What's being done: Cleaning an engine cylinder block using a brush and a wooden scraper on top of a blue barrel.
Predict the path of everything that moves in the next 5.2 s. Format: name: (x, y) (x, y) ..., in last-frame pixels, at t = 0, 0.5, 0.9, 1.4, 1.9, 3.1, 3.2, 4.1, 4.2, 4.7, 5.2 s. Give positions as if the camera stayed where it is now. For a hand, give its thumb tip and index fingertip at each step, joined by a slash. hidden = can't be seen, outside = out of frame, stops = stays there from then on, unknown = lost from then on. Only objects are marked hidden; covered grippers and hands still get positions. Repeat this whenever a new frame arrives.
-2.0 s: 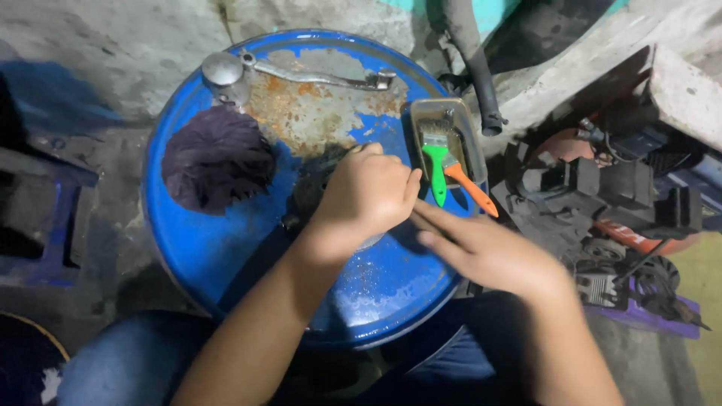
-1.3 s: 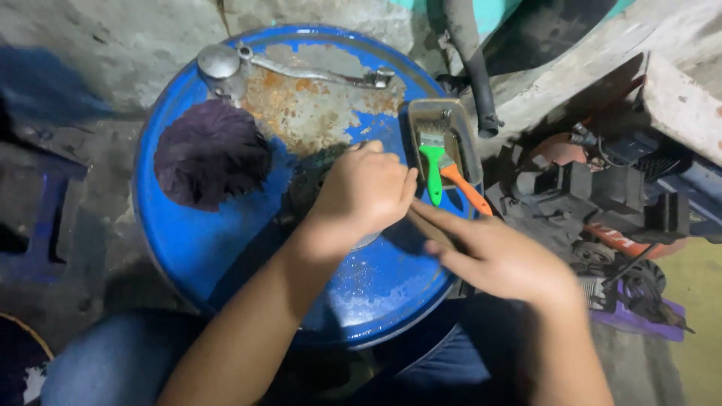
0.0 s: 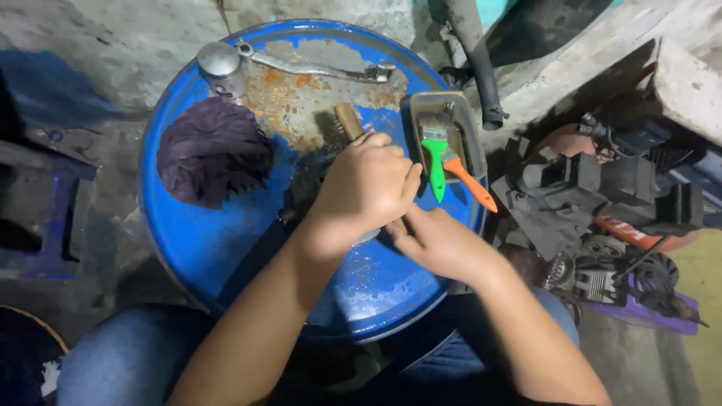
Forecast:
wooden-handled wire brush: (380, 187) (391, 198) (400, 206) (432, 231) (407, 204) (401, 224) (400, 231) (386, 245) (399, 225) (401, 238) (413, 232)
left hand: (413, 169)/(402, 180) (415, 167)/(400, 184) (419, 164)/(408, 172) (422, 168)/(412, 168) (419, 165)/(412, 171) (432, 165)/(427, 159) (434, 164)/(428, 158) (431, 165)/(426, 159) (432, 167)/(426, 160) (431, 167)/(423, 164) (428, 166)/(413, 177)
right hand: (396, 235)/(389, 219) (401, 242)/(398, 223) (407, 245)/(389, 201) (444, 264)/(424, 218) (415, 243)/(399, 200) (388, 224)/(399, 213) (386, 231)/(399, 220) (373, 252)/(389, 240) (387, 227)/(400, 220) (387, 234)/(397, 224) (406, 244)/(411, 226)

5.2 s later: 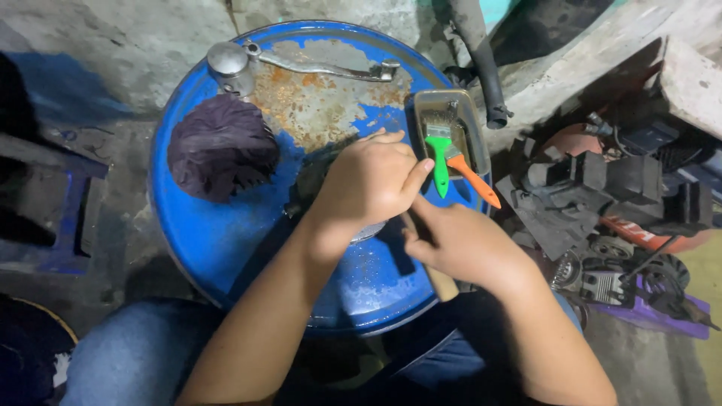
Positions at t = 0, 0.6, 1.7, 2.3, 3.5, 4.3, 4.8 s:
wooden-handled wire brush: (415, 230) (406, 165) (423, 178) (429, 178) (425, 179) (422, 186) (437, 182)
left hand: (430, 165)/(415, 176) (435, 161)/(424, 133) (426, 152)/(405, 167) (425, 153)/(403, 169) (430, 154)/(404, 170) (430, 162)/(406, 167) (432, 161)/(406, 176)
right hand: (408, 242)/(413, 224) (397, 174)/(391, 170) (408, 155)/(402, 185) (411, 173)/(402, 182) (411, 160)/(407, 187) (414, 164)/(406, 193) (422, 184)/(414, 192)

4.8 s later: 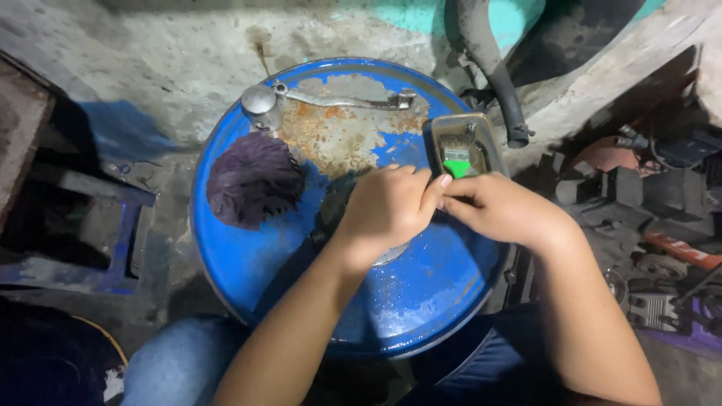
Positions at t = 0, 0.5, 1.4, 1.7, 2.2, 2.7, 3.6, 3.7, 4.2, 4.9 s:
wooden-handled wire brush: (453, 201) (445, 209) (419, 187) (428, 182) (436, 178) (418, 170) (401, 168) (388, 168) (390, 163) (361, 168)
metal engine cylinder block: (365, 219) (367, 217) (355, 217) (360, 207) (358, 208) (360, 209) (355, 209) (355, 208) (356, 210) (360, 212)
left hand: (446, 182)/(423, 197) (447, 184)/(423, 198) (405, 199)/(402, 167) (427, 194)/(422, 164) (434, 203)/(425, 177) (442, 239)/(416, 242) (436, 233)/(414, 240) (435, 232)/(412, 241) (434, 229)/(412, 242) (439, 232)/(417, 244)
right hand: (439, 203)/(432, 211) (433, 185)/(436, 217) (427, 190)/(411, 180) (430, 191)/(415, 191) (433, 183)/(419, 179) (407, 174)/(396, 168) (388, 172)/(377, 168) (377, 174)/(366, 169) (375, 170)/(367, 164) (339, 180)/(340, 174)

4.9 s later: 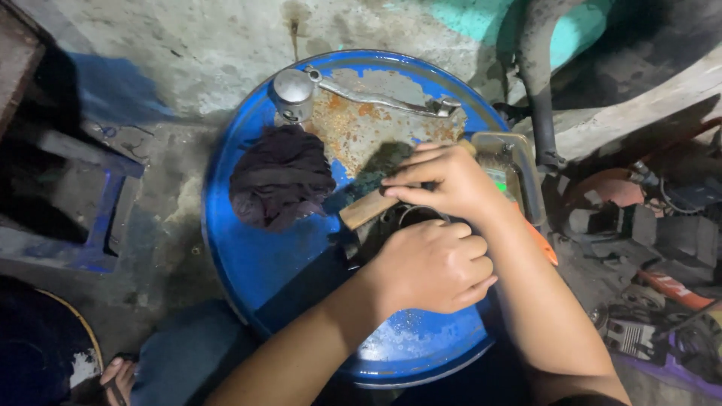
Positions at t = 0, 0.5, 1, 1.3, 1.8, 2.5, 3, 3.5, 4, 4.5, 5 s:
wooden-handled wire brush: (408, 184) (436, 180) (459, 217) (462, 257) (462, 262) (478, 209) (448, 210) (441, 198) (438, 202) (434, 195) (450, 189)
left hand: (493, 269)/(462, 275) (494, 243)/(473, 244) (477, 245)/(473, 235) (472, 247)/(482, 217) (469, 243)/(494, 209) (420, 230)/(427, 177) (362, 220)/(373, 191) (365, 208)/(376, 181) (362, 204)/(374, 182) (358, 199)/(366, 180) (344, 193)/(351, 176)
right hand: (383, 194)/(384, 187) (421, 181)/(416, 179) (450, 219)/(441, 202) (448, 237)/(448, 226) (446, 231)/(452, 234) (478, 211)/(469, 180) (448, 216)/(428, 195) (441, 200)/(421, 180) (441, 206)/(420, 187) (435, 198)/(416, 177) (447, 194)/(431, 174)

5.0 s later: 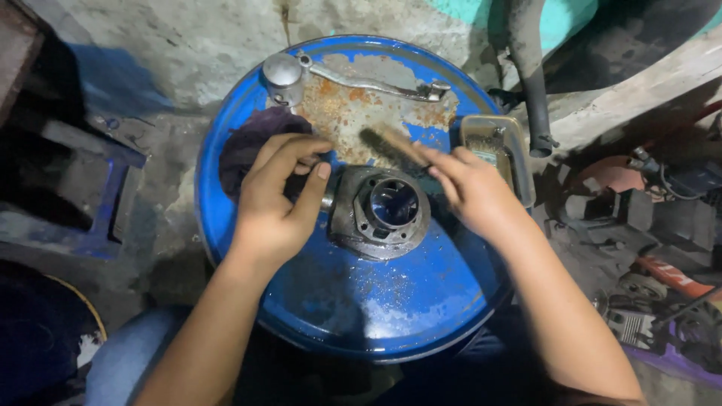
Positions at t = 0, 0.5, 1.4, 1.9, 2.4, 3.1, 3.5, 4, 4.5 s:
wooden-handled wire brush: (434, 167) (481, 173) (434, 260) (455, 236) (447, 183) (373, 104) (362, 106) (368, 113) (376, 118)
green paintbrush: (485, 165) (485, 165) (485, 165) (485, 165) (485, 165) (485, 165) (485, 165) (489, 166) (531, 149)
left hand: (323, 163)/(329, 146) (316, 184)/(323, 165) (362, 204)/(372, 185) (391, 273)/(399, 269) (418, 272)/(399, 263) (351, 183)/(353, 205) (354, 192)/(350, 202) (356, 186)/(342, 197) (370, 199)/(346, 200)
right hand: (432, 171)/(417, 153) (475, 198)/(495, 178) (434, 282)/(449, 263) (452, 260)/(461, 243) (423, 222)/(425, 219) (388, 226)/(394, 221) (423, 241)/(429, 216) (491, 210)/(507, 189) (536, 157)/(537, 142)

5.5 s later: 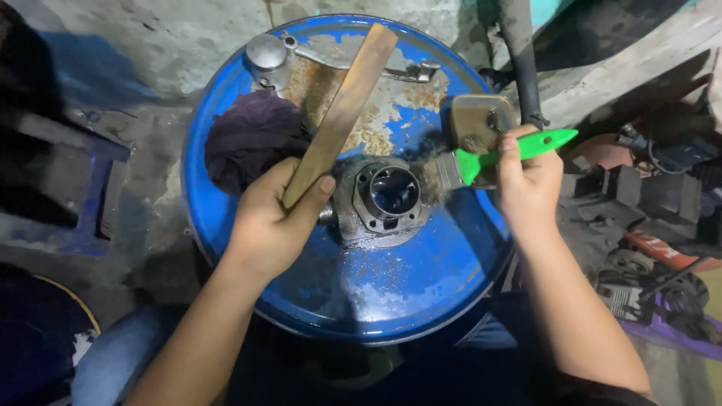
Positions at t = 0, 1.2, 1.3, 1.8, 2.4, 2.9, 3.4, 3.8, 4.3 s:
wooden-handled wire brush: (341, 115) (285, 97) (296, 101) (252, 102) (280, 104) (321, 108) (344, 125) (352, 143) (348, 143)
green paintbrush: (483, 162) (389, 251) (395, 247) (371, 190) (386, 267) (389, 293) (439, 256) (451, 253) (474, 225)
left hand: (322, 179)/(319, 197) (267, 168)/(276, 194) (274, 171)/(284, 196) (243, 145)/(258, 189) (271, 151)/(276, 186) (300, 164)/(307, 194) (318, 180)/(316, 197) (331, 191)/(325, 209) (319, 183)/(314, 216)
right hand: (515, 138)/(502, 148) (396, 260)/(402, 260) (410, 248)/(412, 249) (352, 151)/(342, 208) (395, 249)/(385, 293) (413, 325)/(392, 313) (514, 298)/(472, 287) (566, 305)/(493, 293) (576, 268)/(505, 262)

